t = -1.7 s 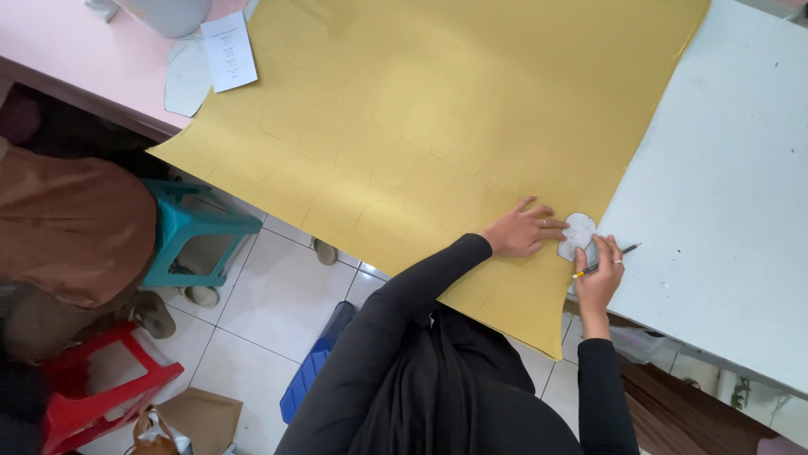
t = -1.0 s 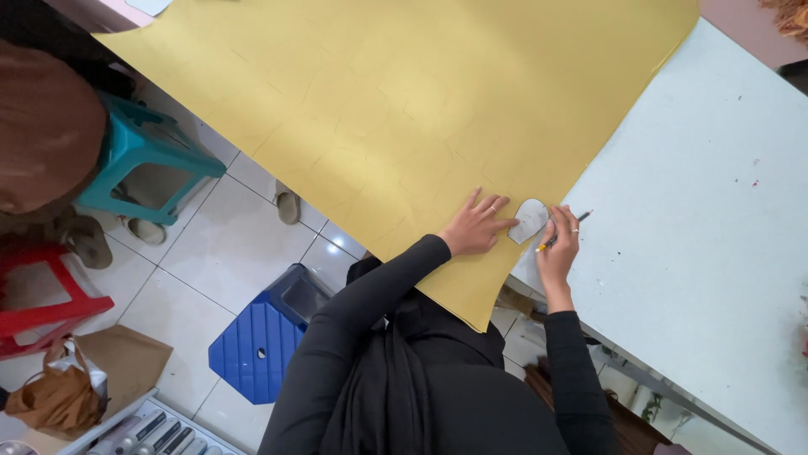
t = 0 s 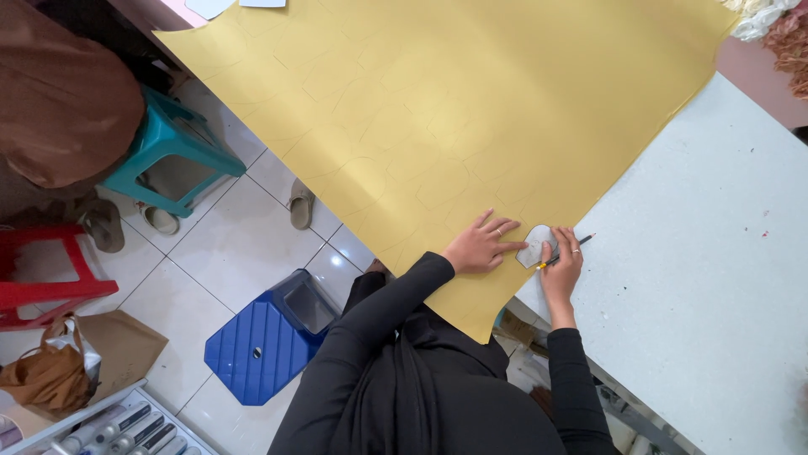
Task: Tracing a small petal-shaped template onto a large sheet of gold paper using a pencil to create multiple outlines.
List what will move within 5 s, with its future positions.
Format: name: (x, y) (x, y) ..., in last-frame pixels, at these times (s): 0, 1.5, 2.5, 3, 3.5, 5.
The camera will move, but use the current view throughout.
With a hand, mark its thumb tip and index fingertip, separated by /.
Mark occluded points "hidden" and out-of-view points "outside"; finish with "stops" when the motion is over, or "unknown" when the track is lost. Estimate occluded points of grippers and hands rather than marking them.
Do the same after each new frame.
small white petal template: (538, 245) (542, 219) outside outside outside outside
black pencil with yellow end: (564, 252) (566, 216) outside outside (277, 6) (418, 87)
large gold paper sheet: (448, 120) (451, 84) (373, 7) outside outside outside
left hand: (501, 255)/(523, 245) (380, 201)/(379, 180) (200, 34)/(188, 22) (176, 31)/(173, 22) (179, 27)/(179, 18) (174, 20)/(176, 12)
right hand: (545, 241)/(552, 229) (543, 213)/(556, 203) outside (292, 0)/outside (262, 5)/outside (409, 87)/(413, 65)

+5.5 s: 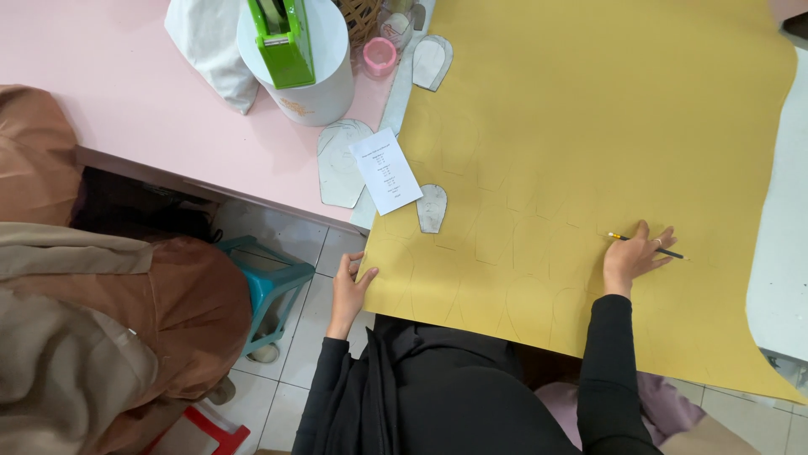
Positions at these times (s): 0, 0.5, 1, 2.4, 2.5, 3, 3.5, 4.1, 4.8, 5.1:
black pencil with yellow end: (648, 246) (685, 248) (715, 243) (545, 316) (551, 319) (488, 204) (466, 216) (733, 322) (760, 347) (749, 346)
large gold paper sheet: (587, 164) (588, 165) (584, 158) (596, 162) (595, 152) (594, 118) (594, 118) (587, 127) (583, 142) (580, 148)
left hand: (376, 268)/(366, 259) (376, 268)/(366, 258) (379, 282)/(363, 258) (395, 264)/(387, 257) (396, 260)/(386, 252) (352, 264)/(351, 267) (467, 267)/(469, 207) (451, 266)/(463, 213) (447, 274)/(457, 217) (452, 278)/(460, 218)
right hand: (631, 246)/(648, 223) (667, 251)/(688, 216) (697, 240)/(721, 216) (513, 316)/(522, 296) (525, 319)/(527, 297) (466, 216)/(457, 197) (437, 237)/(436, 207) (707, 286)/(730, 294) (768, 331)/(756, 340) (755, 330)/(741, 342)

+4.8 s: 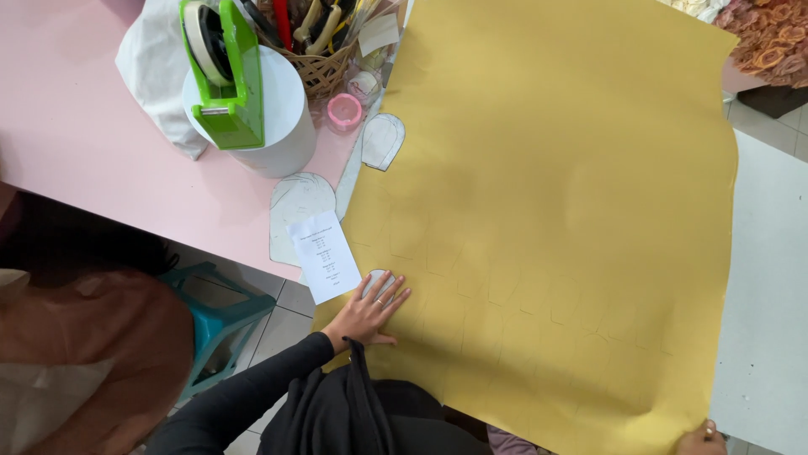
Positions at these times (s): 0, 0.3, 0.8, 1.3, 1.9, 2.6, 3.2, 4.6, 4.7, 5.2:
small white petal template: (377, 284) (381, 285) (384, 284) (382, 289) (380, 284) (389, 273) (397, 192) (401, 183) stops
black pencil with yellow end: (710, 432) (700, 430) (659, 411) (637, 416) (493, 191) (424, 262) (428, 191) stops
large gold paper sheet: (543, 215) (539, 219) (536, 216) (559, 205) (559, 185) (570, 196) stops
white paper note with writing: (326, 257) (326, 257) (326, 257) (326, 257) (326, 257) (318, 249) (317, 225) stops
left hand: (398, 345)/(410, 290) (402, 352)/(412, 291) (403, 348)/(415, 292) (403, 319)/(415, 298) (381, 312)/(404, 287) (383, 278)/(378, 263) (366, 232)/(382, 213) (385, 224)/(391, 204) (385, 226)/(392, 204) (370, 228)/(380, 203)
right hand: (717, 416)/(706, 423) (705, 414)/(692, 423) (658, 377)/(678, 383) (647, 401)/(680, 415) (489, 187)/(489, 178) (391, 270)/(394, 258) (392, 203)/(399, 180) stops

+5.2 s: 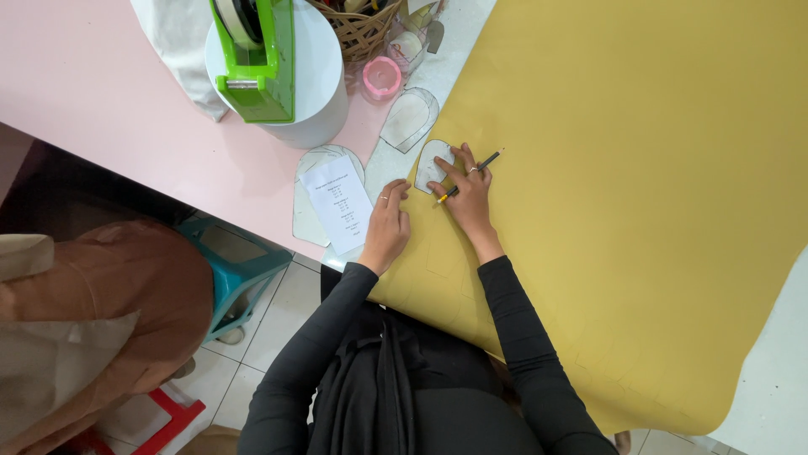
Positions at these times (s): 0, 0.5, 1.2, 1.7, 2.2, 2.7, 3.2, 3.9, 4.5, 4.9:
black pencil with yellow end: (467, 178) (469, 178) (474, 169) (478, 165) (489, 144) (446, 164) (440, 167) (452, 140) (479, 160) (464, 195)
left hand: (397, 214)/(410, 188) (404, 205)/(413, 183) (454, 199)/(444, 173) (455, 195)/(442, 174) (474, 207)/(442, 179) (471, 214)/(451, 180) (470, 214)/(455, 184) (441, 190)/(439, 176) (430, 187)/(431, 179) (433, 186)/(431, 179)
right hand: (427, 183)/(435, 160) (426, 185)/(435, 161) (456, 193)/(445, 162) (466, 193)/(446, 163) (507, 127)/(486, 125) (432, 141)/(432, 170) (423, 147)/(428, 175) (436, 121)/(441, 147) (466, 137)/(469, 163) (454, 173)/(452, 199)

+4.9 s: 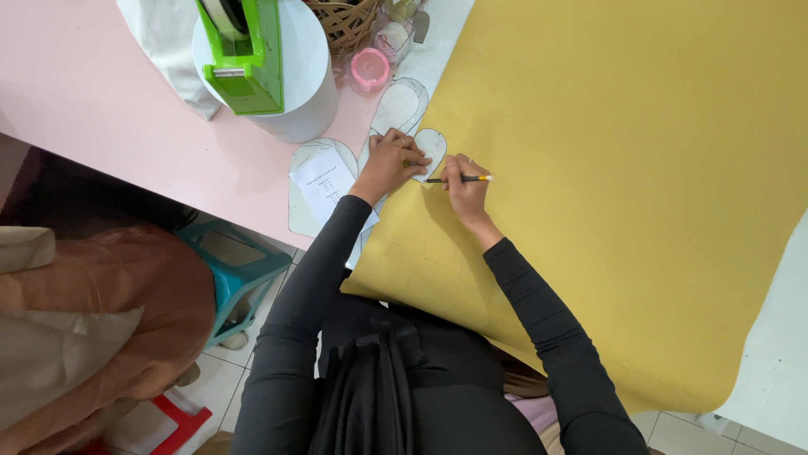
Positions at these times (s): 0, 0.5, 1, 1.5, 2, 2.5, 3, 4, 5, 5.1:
small white petal template: (429, 152) (430, 153) (430, 154) (431, 155) (428, 152) (463, 168) (456, 172) stops
black pencil with yellow end: (457, 179) (447, 202) (444, 202) (466, 209) (457, 164) (506, 183) (487, 186) (488, 187) (477, 170) (478, 170)
left hand: (427, 174)/(424, 167) (426, 175)/(425, 167) (427, 175)/(425, 169) (427, 175)/(425, 169) (417, 190)/(424, 160) (418, 189)/(423, 156) (418, 189)/(425, 155) (432, 194)/(451, 182) (485, 221)/(470, 185) (486, 220)/(471, 185)
right hand: (446, 158)/(446, 185) (437, 187)/(427, 193) (429, 187)/(421, 193) (454, 190)/(442, 195) (436, 158)/(440, 145) (489, 173)/(485, 154) (453, 193)/(464, 167) (453, 193)/(464, 167) (467, 149)/(457, 170) (467, 149)/(457, 171)

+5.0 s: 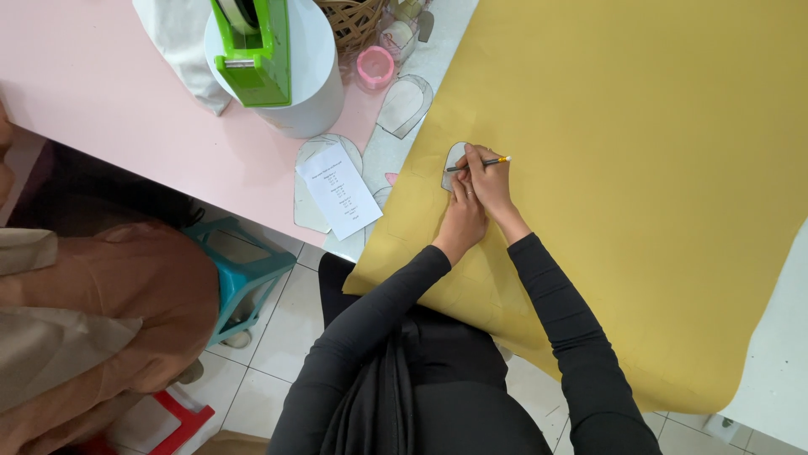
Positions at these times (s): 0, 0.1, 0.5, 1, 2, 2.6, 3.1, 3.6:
black pencil with yellow end: (477, 164) (478, 164) (475, 170) (479, 151) (492, 196) (484, 203) (484, 204) (491, 186)
left hand: (486, 217)/(471, 181) (486, 216)/(472, 181) (485, 218)/(475, 184) (474, 204)/(467, 179) (448, 177)/(462, 181) stops
right hand: (467, 144)/(457, 165) (467, 144)/(457, 165) (463, 152)/(455, 173) (464, 133)/(458, 154) (484, 176)/(472, 195) (476, 184)/(465, 200) (475, 186)/(464, 202) (485, 178)/(480, 162)

